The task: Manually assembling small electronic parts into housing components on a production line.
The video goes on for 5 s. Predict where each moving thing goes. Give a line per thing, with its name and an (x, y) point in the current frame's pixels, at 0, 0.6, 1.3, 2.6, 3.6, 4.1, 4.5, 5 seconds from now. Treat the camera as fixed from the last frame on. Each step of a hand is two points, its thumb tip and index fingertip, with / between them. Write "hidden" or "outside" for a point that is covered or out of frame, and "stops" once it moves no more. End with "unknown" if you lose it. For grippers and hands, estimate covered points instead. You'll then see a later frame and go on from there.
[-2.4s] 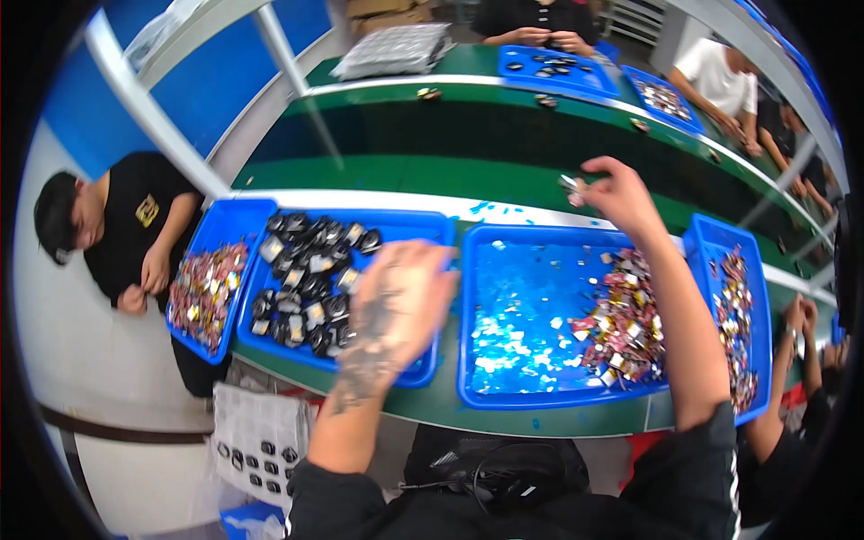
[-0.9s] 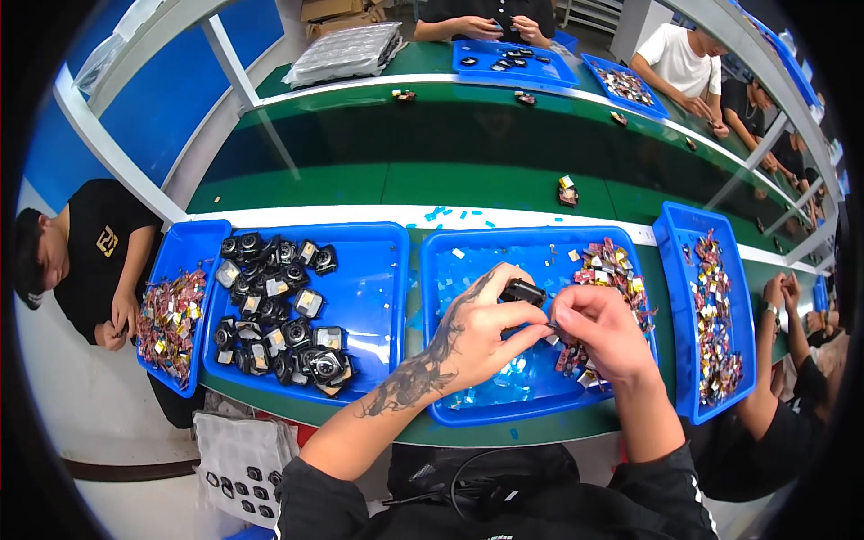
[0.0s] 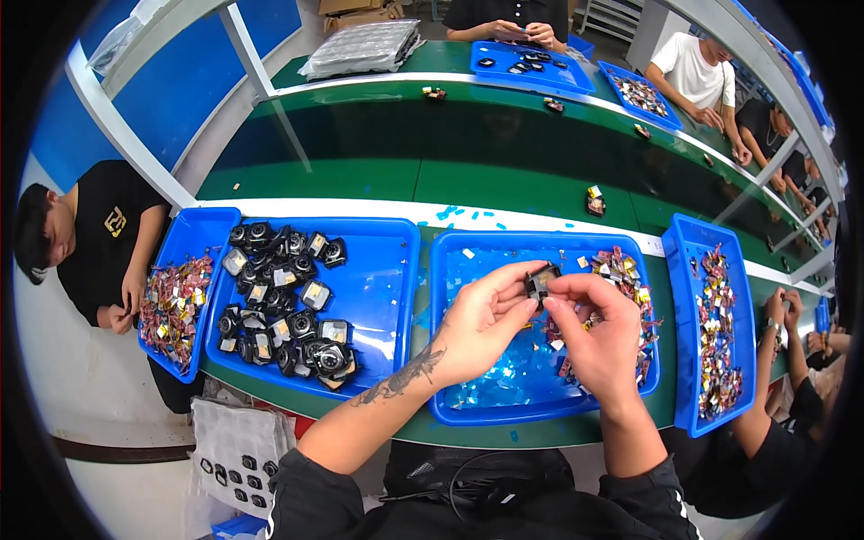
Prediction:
black plastic housing: (541, 282) (546, 282) (548, 275) (551, 292) (555, 189) (620, 202) stops
red circuit board with battery: (552, 319) (552, 317) (560, 307) (563, 305) (552, 181) (615, 199) stops
black plastic housing: hidden hidden hidden hidden hidden hidden (320, 282) (507, 333)
left hand: (532, 303)/(542, 262) (536, 312)/(549, 270) (530, 303)/(544, 262) (541, 327)/(550, 295) (316, 298)/(320, 277) (311, 310)/(319, 284) (327, 303)/(321, 268) (505, 355)/(501, 296)
right hand: (551, 304)/(553, 289) (546, 300)/(553, 294) (560, 322)/(568, 307) (560, 322)/(581, 291) (549, 194)/(564, 174) (603, 170)/(605, 168) (580, 310)/(582, 303) (521, 343)/(517, 330)

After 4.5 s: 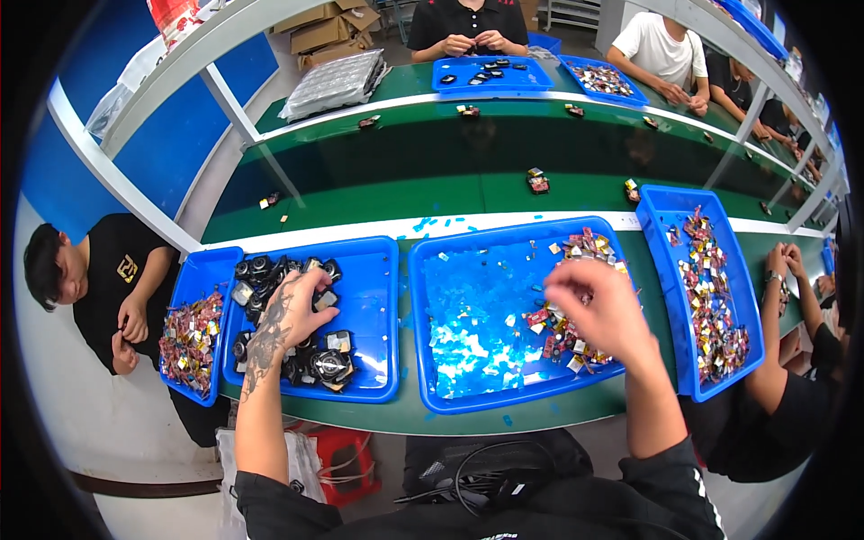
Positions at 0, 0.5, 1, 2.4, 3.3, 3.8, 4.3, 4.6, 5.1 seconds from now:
black plastic housing: (323, 298) (484, 322) (482, 267) (516, 304) (526, 290) (529, 287) (533, 284) (534, 288) (519, 278)
red circuit board with battery: hidden hidden (566, 286) (546, 326) (545, 321) (539, 321) (537, 320) (535, 316) (538, 311)
left hand: (330, 316)/(322, 285) (485, 341)/(473, 287) (486, 264)/(489, 250) (525, 326)/(523, 321) (508, 302)/(509, 260) (512, 302)/(515, 272) (517, 306)/(526, 269) (514, 308)/(527, 272) (498, 289)/(512, 256)
right hand: (555, 293)/(558, 286) (499, 329)/(496, 318) (571, 282)/(564, 276) (540, 309)/(539, 304) (543, 302)/(540, 290) (531, 300)/(528, 288) (529, 296)/(530, 289) (529, 302)/(540, 297) (538, 310)/(549, 297)

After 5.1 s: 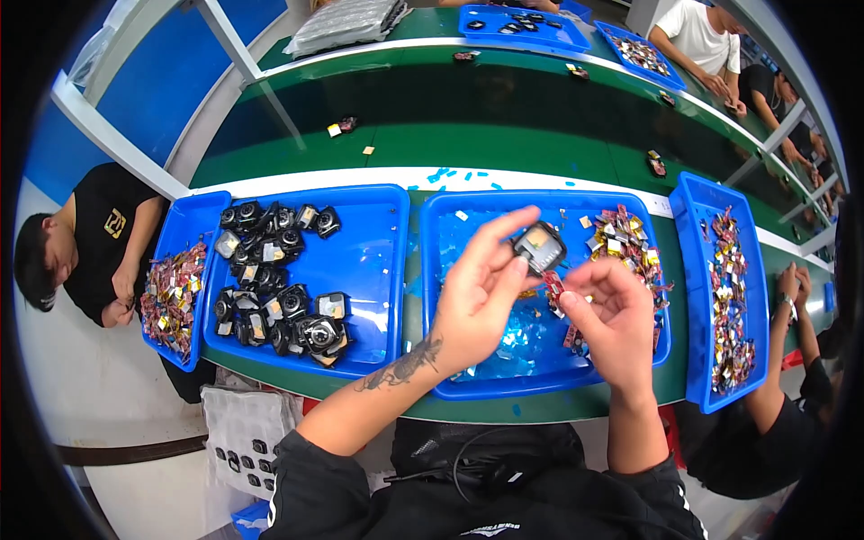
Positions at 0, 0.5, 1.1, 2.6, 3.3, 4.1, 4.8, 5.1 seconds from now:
black plastic housing: (539, 248) (564, 268) (561, 271) (528, 270) (581, 149) stops
red circuit board with battery: (555, 288) (578, 307) (583, 304) (532, 281) (581, 147) stops
black plastic housing: (332, 305) (332, 305) (332, 305) (332, 305) (365, 253) (521, 258) (502, 248) (517, 272)
red circuit board with battery: hidden hidden hidden hidden hidden (562, 298) (539, 261) (548, 308)
left hand: (521, 263)/(540, 226) (539, 311)/(570, 279) (545, 308)/(560, 285) (540, 292)/(523, 221) (357, 254)/(342, 248) (548, 300)/(543, 284) (536, 275)/(534, 270) (535, 291)/(544, 278)
right hand: (564, 293)/(577, 278) (576, 303)/(582, 291) (582, 317)/(590, 297) (562, 272)/(574, 229) (575, 167)/(579, 156) (553, 269)/(556, 268) (587, 264)/(579, 242) (554, 292)/(549, 275)

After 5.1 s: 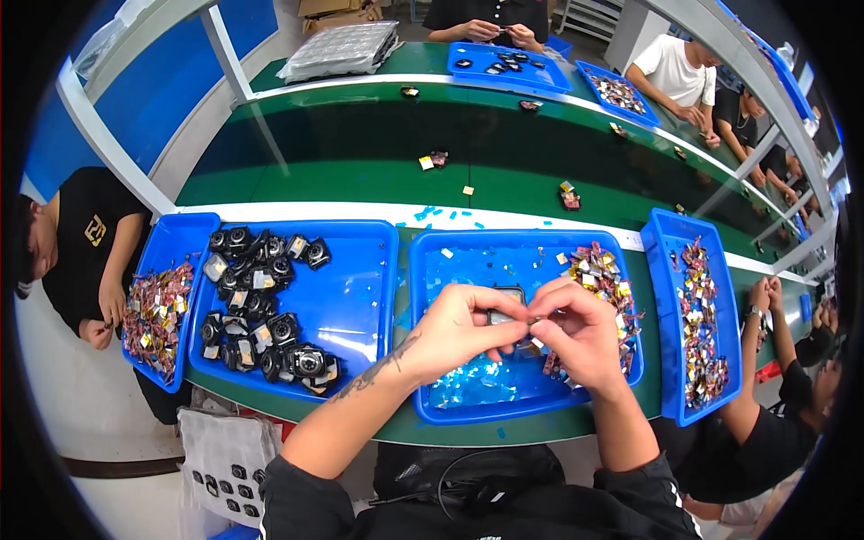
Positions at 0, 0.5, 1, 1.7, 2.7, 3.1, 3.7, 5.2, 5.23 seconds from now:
black plastic housing: (504, 305) (530, 288) (532, 283) (535, 287) (529, 282) (536, 305) (534, 306) (503, 187) (505, 188)
red circuit board with battery: (532, 337) (537, 325) (535, 319) (537, 322) (535, 317) (554, 332) (551, 322) (506, 192) (510, 193)
left hand: (520, 322)/(528, 310) (517, 312)/(528, 271) (516, 313)/(528, 271) (515, 315)/(528, 271) (501, 313)/(534, 292) (525, 342)/(540, 320) (523, 337)/(536, 315) (318, 270)/(322, 248) (322, 266)/(325, 246)
right hand: (538, 322)/(534, 307) (536, 306)/(539, 297) (535, 304)/(535, 295) (528, 305)/(539, 305) (536, 329)/(543, 314) (552, 333)/(559, 318) (539, 336)/(553, 303) (502, 191)/(518, 173) (505, 193)/(519, 176)

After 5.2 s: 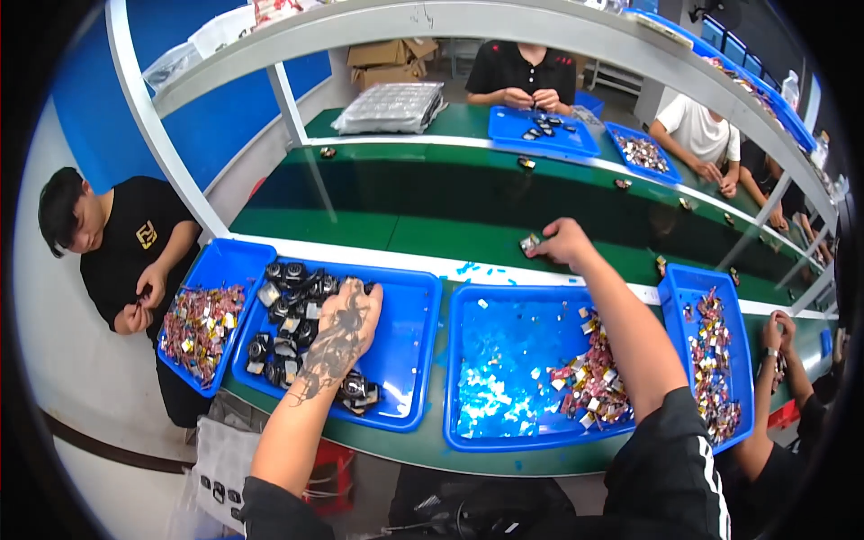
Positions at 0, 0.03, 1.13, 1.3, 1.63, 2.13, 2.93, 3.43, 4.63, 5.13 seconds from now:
black plastic housing: (531, 246) (532, 247) (582, 257) stops
red circuit board with battery: (533, 250) (536, 251) (585, 257) stops
black plastic housing: hidden hidden hidden (378, 331) (384, 318) (537, 357) (541, 329) (537, 338) (516, 316) (556, 330)
left hand: (364, 308)/(369, 288) (367, 304)/(371, 287) (371, 331)/(362, 302) (374, 342)/(366, 307) (378, 317)/(376, 307) (564, 360)/(562, 357) (558, 373)/(559, 358) (558, 372)/(557, 361) (523, 320)/(521, 297) (546, 351)/(550, 322)
right hand: (530, 249)/(545, 233) (533, 251)/(547, 236) (569, 383)/(570, 365) (569, 382)/(571, 362) (573, 366)/(577, 359) (569, 367)/(564, 364) (576, 355)/(580, 348) (569, 355)/(575, 351) (566, 372)/(565, 360) (561, 347)/(563, 333)

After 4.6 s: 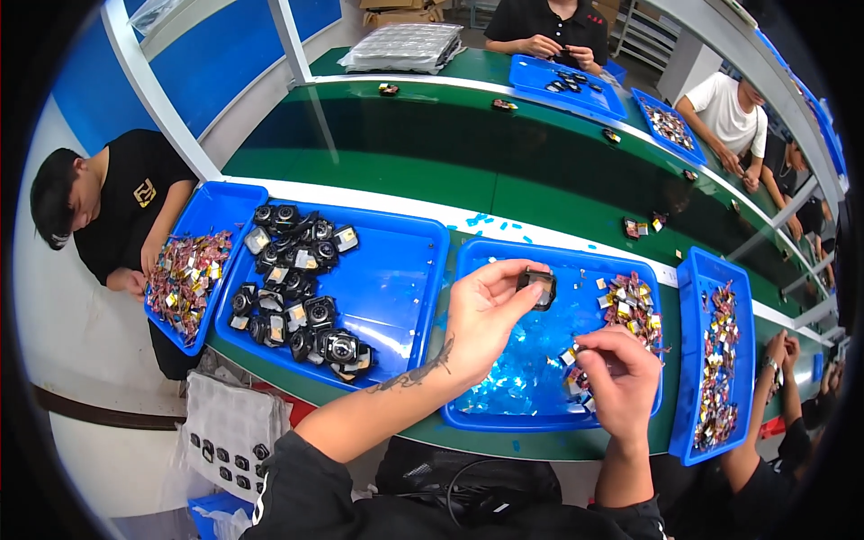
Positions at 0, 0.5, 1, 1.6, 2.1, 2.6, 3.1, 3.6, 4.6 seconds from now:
black plastic housing: (537, 289) (580, 310) (583, 319) (583, 320) (582, 321) (583, 322) (568, 300) (572, 328) (574, 323)
red circuit board with battery: (576, 367) (572, 348) (577, 360) (579, 357) (576, 353) (574, 359) (578, 330) (584, 352) (577, 344)
left hand: (539, 291)/(539, 263) (562, 329)/(568, 296) (562, 343)/(578, 307) (562, 349)/(577, 310) (562, 344)/(575, 307) (560, 350)/(574, 312) (553, 323)/(554, 291) (560, 348)/(588, 333) (562, 353)/(580, 327)
right hand: (581, 354)/(582, 341) (580, 327)/(583, 312) (581, 335)/(587, 330) (583, 338)/(588, 336) (589, 341)/(591, 336) (585, 340)/(591, 339) (598, 349)/(613, 318) (590, 357)/(597, 339) (581, 348)/(609, 323)

